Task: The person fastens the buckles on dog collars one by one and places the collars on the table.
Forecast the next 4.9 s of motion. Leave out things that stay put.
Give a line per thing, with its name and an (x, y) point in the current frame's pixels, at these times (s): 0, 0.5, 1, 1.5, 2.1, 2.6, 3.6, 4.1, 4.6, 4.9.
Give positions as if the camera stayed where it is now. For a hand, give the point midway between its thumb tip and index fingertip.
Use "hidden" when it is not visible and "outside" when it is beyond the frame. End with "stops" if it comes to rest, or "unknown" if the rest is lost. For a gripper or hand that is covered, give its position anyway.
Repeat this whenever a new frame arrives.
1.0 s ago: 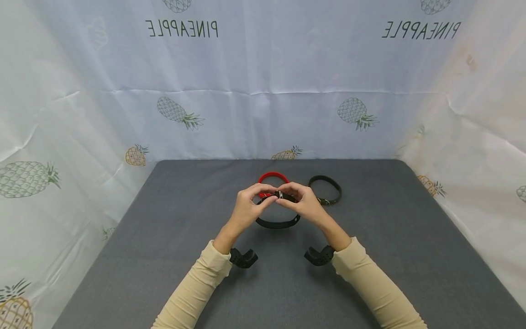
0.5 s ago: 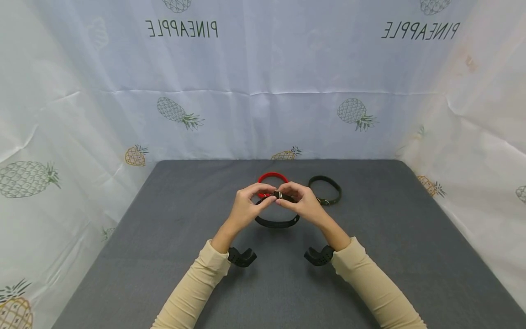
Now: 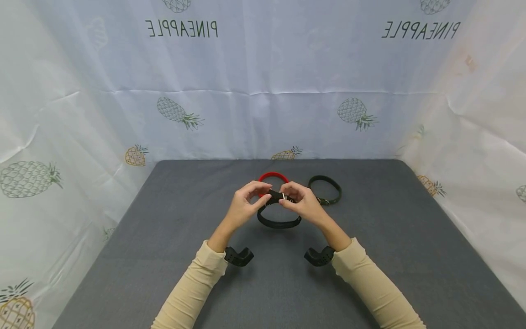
left hand: (271, 194) (273, 196) (271, 198) (266, 194) (260, 191) (269, 195) (277, 200) (277, 201) stops

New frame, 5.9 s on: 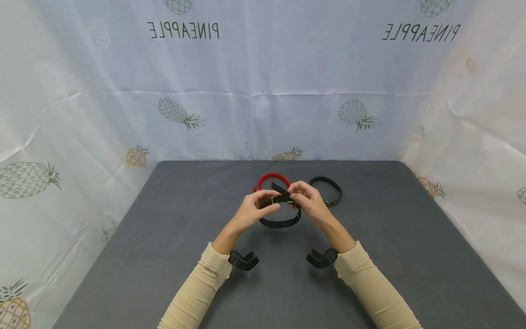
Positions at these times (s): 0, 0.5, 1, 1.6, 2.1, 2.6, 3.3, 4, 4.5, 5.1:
black dog collar: (279, 210) (278, 209) (276, 208) (276, 209) (274, 208) (273, 207) (274, 209) (272, 209) (274, 208) (269, 206)
left hand: (280, 202) (276, 198) (272, 196) (276, 199) (276, 200) (276, 201) (278, 203) (274, 199) (274, 200) (266, 195)
right hand: (290, 194) (290, 192) (291, 194) (285, 191) (283, 194) (284, 199) (282, 199) (283, 201) (281, 203) (284, 199)

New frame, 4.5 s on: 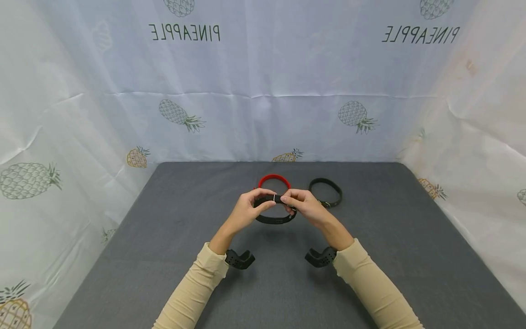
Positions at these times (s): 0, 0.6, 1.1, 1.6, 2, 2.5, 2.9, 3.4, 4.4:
black dog collar: (275, 209) (270, 207) (266, 206) (263, 204) (259, 199) (249, 190) (241, 187) (236, 186) (235, 188)
left hand: (275, 201) (268, 196) (262, 194) (259, 194) (246, 189) (222, 180) (215, 177) (212, 175) (210, 175)
right hand: (283, 204) (285, 200) (282, 203) (279, 202) (275, 198) (261, 191) (251, 190) (240, 192) (232, 197)

